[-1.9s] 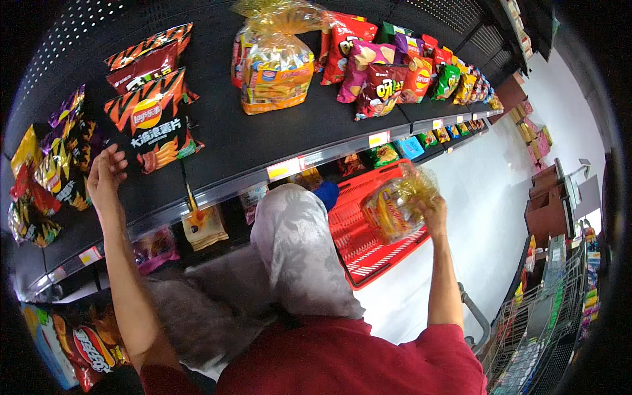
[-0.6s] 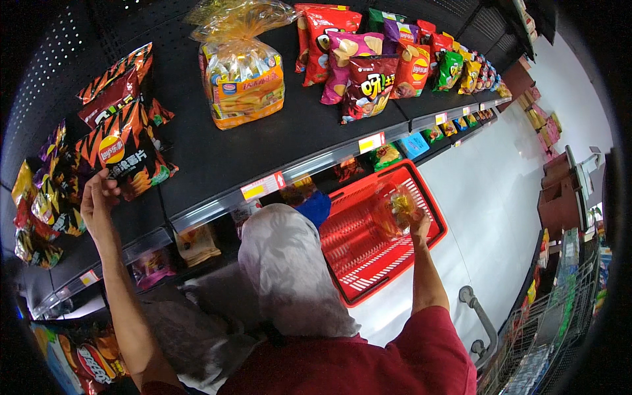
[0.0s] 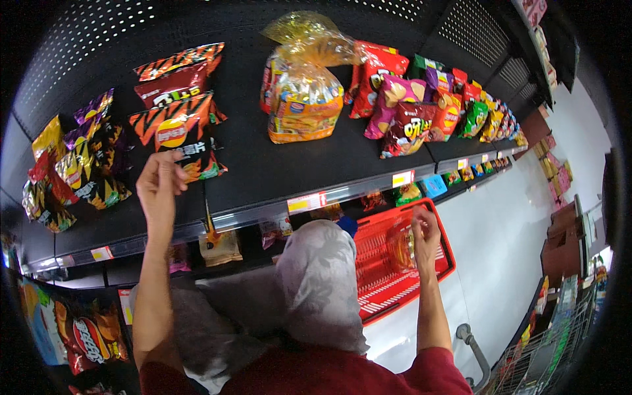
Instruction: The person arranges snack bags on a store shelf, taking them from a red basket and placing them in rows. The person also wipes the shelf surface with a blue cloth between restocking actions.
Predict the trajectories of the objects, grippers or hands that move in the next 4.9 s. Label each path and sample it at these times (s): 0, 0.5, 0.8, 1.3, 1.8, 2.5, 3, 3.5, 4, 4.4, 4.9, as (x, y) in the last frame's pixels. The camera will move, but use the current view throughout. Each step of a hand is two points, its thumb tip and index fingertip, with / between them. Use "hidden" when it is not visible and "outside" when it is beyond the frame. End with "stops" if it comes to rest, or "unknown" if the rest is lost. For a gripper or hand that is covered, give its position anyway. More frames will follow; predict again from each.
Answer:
orange bread bag with orange top: (306, 101) (306, 101) (305, 107) (420, 217) (397, 249) (398, 258) stops
red bread bag with gold top: (274, 81) (274, 81) (274, 81) (274, 81) (274, 81) (274, 81) (274, 81) (292, 83) (316, 95) (412, 207) (394, 260)
left hand: (169, 158)/(181, 158) (223, 178)/(224, 189) (227, 183)/(227, 190) (235, 191)/(233, 200) (239, 187)/(237, 199) (241, 191)/(240, 202) (245, 200)/(246, 206) (263, 212)/(252, 214) (258, 210)/(247, 212) (246, 213)/(239, 214) (244, 209)/(239, 215)
right hand: (413, 221)/(416, 211) (335, 83)/(339, 68) (331, 77)/(333, 67) (460, 180)/(461, 171) (413, 246)/(419, 240) (427, 272)/(430, 265) (388, 162)/(387, 150) (314, 62)/(326, 46) (343, 58)/(346, 60) (458, 173)/(456, 172) (414, 256)/(416, 251)

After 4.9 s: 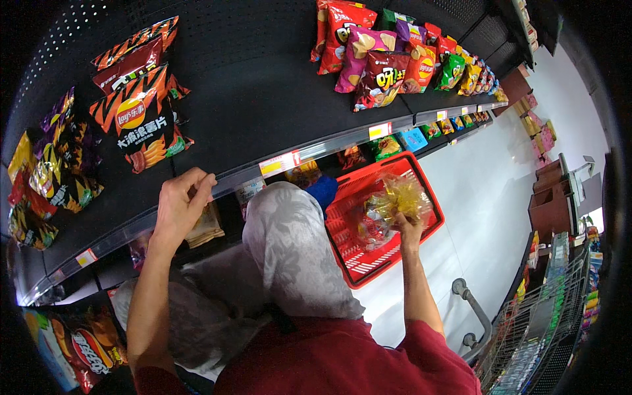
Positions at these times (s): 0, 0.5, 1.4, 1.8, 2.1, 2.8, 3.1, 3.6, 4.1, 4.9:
yellow bread bag with gold top: (407, 200) (407, 200) (407, 200) (420, 192) (437, 185) stops
orange bread bag with orange top: (385, 214) (385, 214) (385, 214) (402, 202) (422, 192) stops
red bread bag with gold top: (380, 217) (362, 221) (358, 221) (381, 208) (403, 198) stops
red shopping basket: (378, 220) (378, 220) (384, 217) (397, 205) (417, 196) (418, 198) (428, 189) stops
blue cloth: (323, 191) (323, 191) (323, 191) (350, 181) (380, 171) (378, 170) (378, 170) (378, 170) (375, 171) (372, 174)
small dark stool: hidden hidden hidden hidden hidden hidden (282, 297) (290, 290) (305, 288) hidden
left hand: (213, 179)/(210, 187) (215, 179)/(212, 187) (216, 183)/(213, 191) (226, 181)/(222, 188) (236, 183)/(230, 191) (301, 296)/(298, 290) (314, 300)/(311, 294) (346, 288)/(343, 282) (357, 271)/(352, 265) (333, 273)/(328, 266)
right hand: (400, 212)/(403, 206) (373, 222)/(375, 218) (330, 239)/(331, 236) (355, 232)/(360, 221) (383, 215)/(387, 206) (389, 207)/(394, 204) (395, 206)/(394, 211) (391, 213)/(394, 216) (382, 211)/(387, 210) (381, 172)/(384, 175)

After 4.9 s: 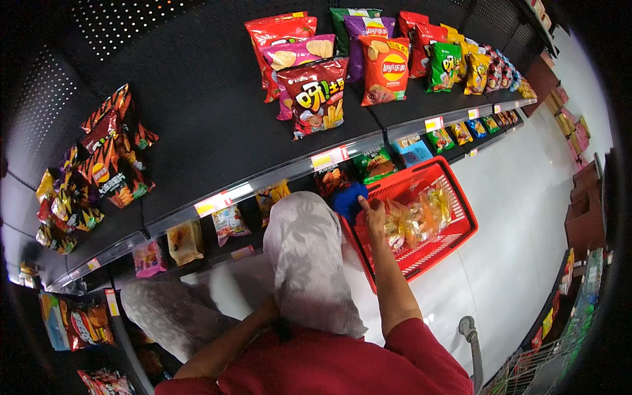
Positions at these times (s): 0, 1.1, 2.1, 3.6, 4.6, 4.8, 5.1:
blue cloth: (349, 200) (360, 147) (235, 195) (170, 187) (186, 168) (183, 171) (179, 143)
left hand: (296, 304)/(296, 295) (267, 259)/(275, 258) (278, 275)/(286, 272) (284, 283)/(292, 281) (269, 288)/(270, 286) (268, 283)/(268, 281) (282, 296)/(282, 292)
right hand: (362, 198)/(371, 199) (371, 143)/(369, 131) (247, 189)/(251, 180) (194, 191)/(184, 194) (192, 188)/(183, 170) (188, 195)/(178, 174) (175, 162)/(171, 143)

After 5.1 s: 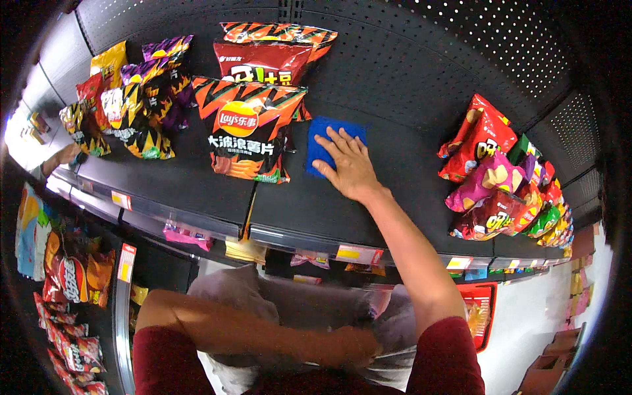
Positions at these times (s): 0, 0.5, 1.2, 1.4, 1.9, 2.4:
blue cloth: (335, 146) (386, 131) (417, 197) (413, 217) (398, 143) (345, 123)
left hand: (369, 361)/(366, 357) (366, 355)/(363, 352) (373, 349)/(367, 343) (371, 354)/(365, 347) (365, 359)/(363, 356) (358, 360)/(356, 355)
right hand: (318, 165)/(322, 138) (378, 140)/(377, 123) (415, 218)/(411, 194) (407, 242)/(401, 219) (381, 152)/(386, 134) (327, 128)/(327, 110)

